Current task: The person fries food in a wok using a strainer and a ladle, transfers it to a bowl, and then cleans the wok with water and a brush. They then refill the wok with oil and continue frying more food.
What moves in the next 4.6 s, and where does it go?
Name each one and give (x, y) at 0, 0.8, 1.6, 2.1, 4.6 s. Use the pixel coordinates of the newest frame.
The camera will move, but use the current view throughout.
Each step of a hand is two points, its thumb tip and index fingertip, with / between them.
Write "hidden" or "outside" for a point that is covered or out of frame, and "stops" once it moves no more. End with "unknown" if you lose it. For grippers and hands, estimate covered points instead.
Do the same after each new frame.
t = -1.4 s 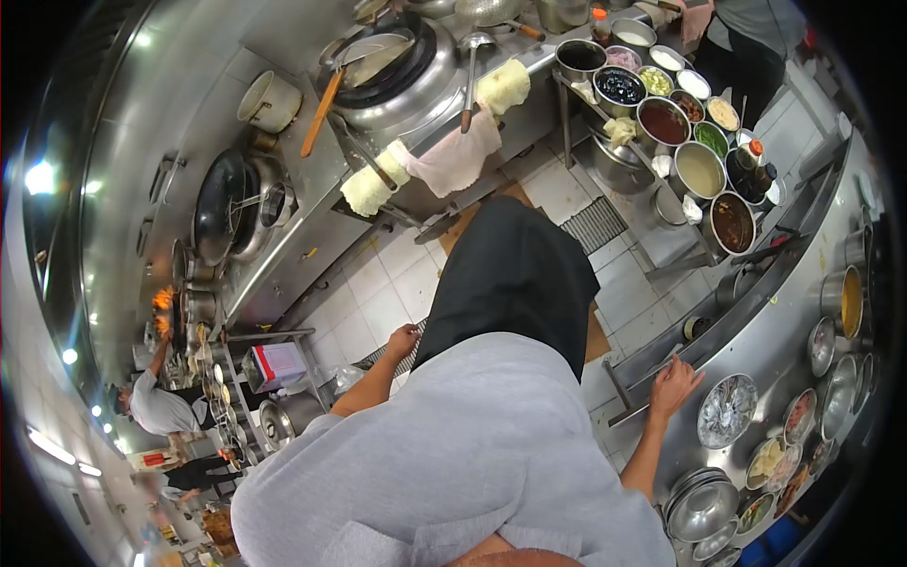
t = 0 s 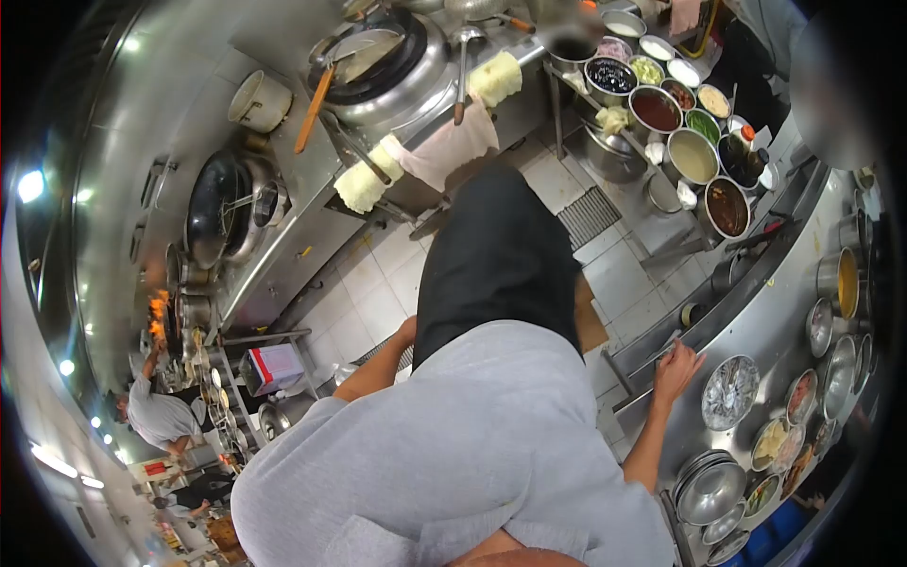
left hand: (431, 327)/(430, 321) (418, 287)/(420, 281) (366, 350)/(367, 343) (367, 313)/(369, 307) (356, 233)/(357, 231)
right hand: (675, 356)/(679, 342) (677, 357)/(700, 338) (667, 354)/(686, 341) (669, 361)/(688, 345) (515, 196)/(513, 181)

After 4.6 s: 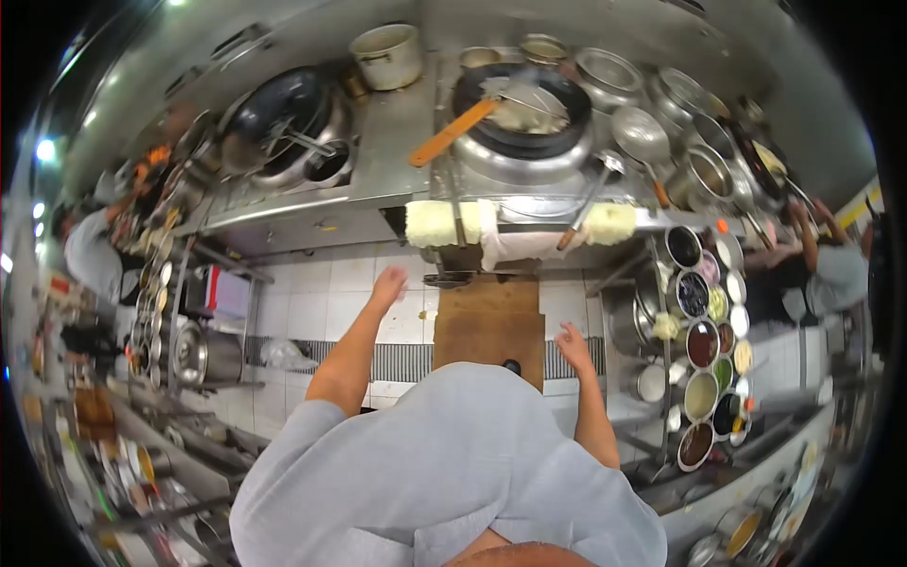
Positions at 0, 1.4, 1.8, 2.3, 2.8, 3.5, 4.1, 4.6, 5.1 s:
mesh strainer with wooden handle: (507, 99) (505, 93) (500, 56) (493, 64) (496, 59) (498, 67) (495, 59) (519, 91) (520, 104)
metal wok spatula with dark grip: (453, 187) (568, 230) (614, 143) (575, 130) (584, 140) (576, 122) (578, 117) (617, 158) (496, 205)
left hand: (405, 276)/(405, 273) (438, 152)/(443, 125) (432, 123)/(439, 102) (463, 125)/(462, 112) (445, 148)/(444, 124) (442, 149)/(445, 125) (440, 132)/(443, 110) (477, 159)/(483, 133) (458, 176)/(456, 150)
right hand: (556, 339)/(562, 324) (560, 306)/(564, 300) (615, 205)/(622, 197) (587, 141)/(588, 139) (614, 182)/(611, 165) (600, 167)/(604, 150) (584, 147)/(593, 137) (596, 205)/(609, 195) (516, 236)/(515, 221)

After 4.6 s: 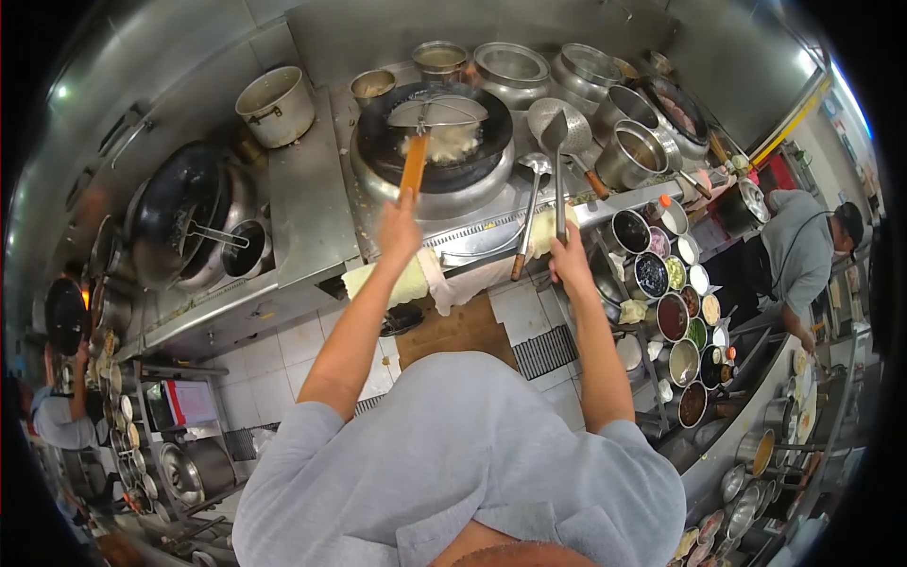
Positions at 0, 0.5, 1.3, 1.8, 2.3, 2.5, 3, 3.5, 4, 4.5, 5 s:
mesh strainer with wooden handle: (429, 118) (434, 132) (434, 132) (434, 132) (432, 132) (431, 133) (390, 84) (385, 104) (425, 134) (421, 133) (393, 123)
metal wok spatula with dark grip: (558, 177) (441, 260) (381, 261) stops
steel ladle with wooden grip: (530, 213) (530, 213) (530, 213) (530, 213) (563, 189) (568, 164) (530, 123) (496, 123) (511, 154) (522, 143) (507, 155)
batch of pale fried food strips: (445, 143) (445, 143) (445, 143) (445, 143) (445, 143) (445, 143) (445, 143) (445, 143) (468, 140) (448, 132) (414, 135)
left hand: (410, 221)/(409, 188) (399, 255)/(390, 227) (395, 382)/(394, 374) (430, 324)/(428, 302) (431, 215)/(424, 178) (430, 239)/(421, 201) (377, 192)/(367, 164) (354, 179)/(355, 164) (430, 179)/(433, 183) (415, 170)/(419, 170) (392, 173)/(390, 173)
right hand: (552, 240)/(561, 222) (476, 296)/(469, 277) (526, 260)/(530, 258) (536, 263)/(531, 269) (559, 222)/(557, 226) (561, 217)/(564, 223) (544, 160)/(548, 144) (531, 149)/(518, 131) (518, 208)/(527, 187) (530, 197)/(542, 175) (515, 207)/(525, 187)

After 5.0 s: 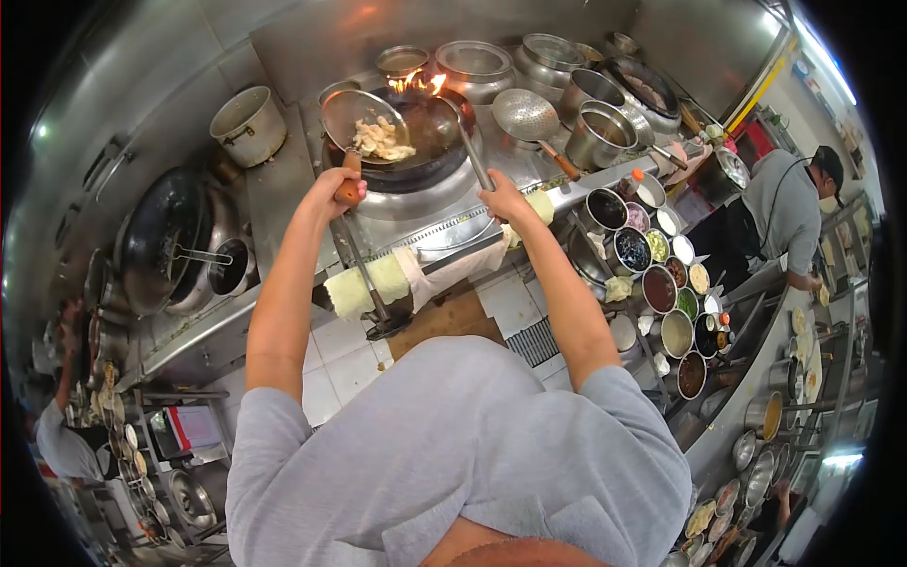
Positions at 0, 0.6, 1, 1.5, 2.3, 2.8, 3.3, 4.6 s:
mesh strainer with wooden handle: (359, 129) (397, 127) (400, 126) (396, 130) (385, 124) (394, 126) (382, 87) (388, 131)
steel ladle with wooden grip: (469, 146) (471, 97) (466, 100) (434, 128) (441, 94) (442, 118) (455, 105) (595, 189)
batch of pale fried food strips: (381, 139) (419, 119) (404, 112) (389, 126) (379, 103) (387, 119) (379, 78) (588, 105)
left hand: (357, 174)/(355, 175) (384, 177)/(395, 178) (384, 183)/(394, 188) (382, 199)/(383, 193) (366, 199)/(371, 192) (378, 205)/(381, 196) (373, 189)/(369, 177) (353, 192)/(360, 197)
right hand: (480, 194)/(489, 174) (487, 144)/(493, 123) (470, 164)/(479, 139) (450, 180)/(455, 153) (449, 142)/(457, 117) (457, 176)/(463, 145) (455, 148)/(469, 121) (622, 240)/(616, 260)

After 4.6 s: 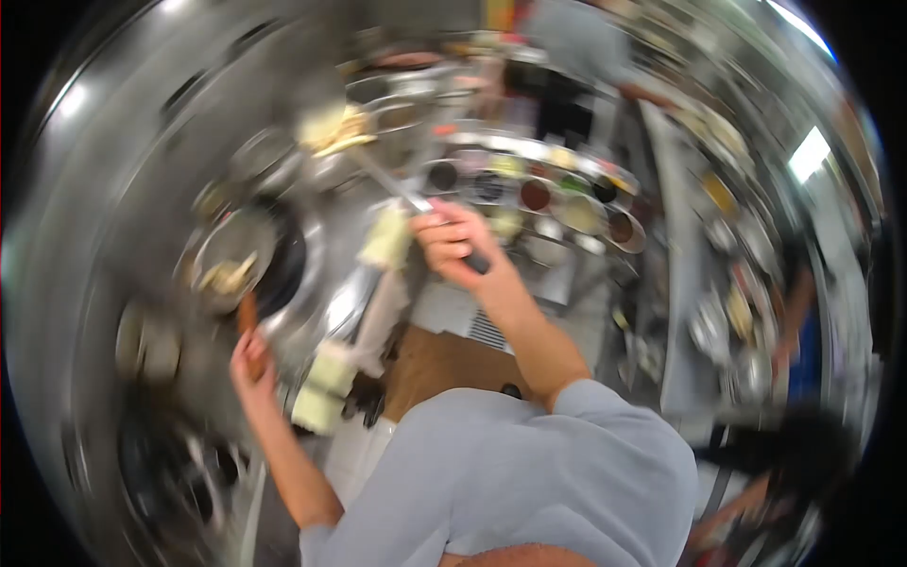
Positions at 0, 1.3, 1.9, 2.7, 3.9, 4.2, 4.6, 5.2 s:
mesh strainer with wooden handle: (238, 266) (276, 244) (199, 258) (200, 255) (274, 231) (292, 234) (250, 245) (186, 262)
steel ladle with wooden grip: (390, 184) (709, 206) (270, 214) (264, 238) (725, 243) (762, 269) (655, 249) (386, 229)
batch of pale fried food strips: (335, 130) hidden hidden hidden (766, 241) (766, 241) hidden hidden
left hand: (244, 335)/(252, 334) (269, 310)/(275, 294) (244, 326)/(241, 320) (239, 322)/(238, 315) (266, 280)/(277, 276) (284, 281)/(294, 276) (267, 304)/(269, 306) (226, 334)/(211, 322)
right hand: (435, 202)/(442, 220) (714, 247)/(707, 252) (268, 246)/(272, 235) (257, 253)/(264, 258) (723, 272)/(723, 279) (751, 270)/(753, 271) (724, 266)/(716, 263) (408, 267)/(404, 242)

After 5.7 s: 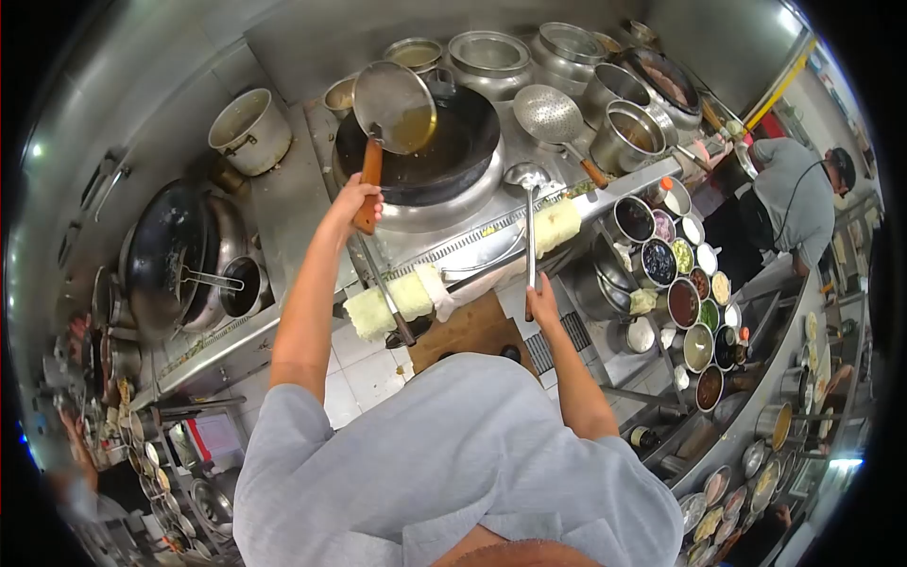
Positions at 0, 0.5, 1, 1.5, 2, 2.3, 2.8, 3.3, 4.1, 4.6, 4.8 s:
mesh strainer with wooden handle: (388, 116) (372, 101) (346, 98) (430, 137) (389, 67) (382, 37) (378, 76) (416, 119) (358, 90) (419, 140) (441, 127)
left hand: (378, 189)/(373, 179) (359, 189)/(354, 175) (336, 196)/(323, 173) (372, 206)/(378, 197) (386, 131)/(379, 124) (354, 93)/(354, 73) (339, 183)/(331, 154) (395, 188)/(390, 181) (319, 196)/(311, 167) (365, 208)/(370, 200) (400, 196)/(411, 199)
right hand: (528, 287)/(543, 271) (535, 297)/(537, 293) (525, 281)/(518, 279) (554, 308)/(548, 307) (575, 300)/(572, 297) (588, 326)/(585, 323) (565, 327)/(562, 325) (560, 314)/(556, 310) (556, 322)/(552, 319) stops

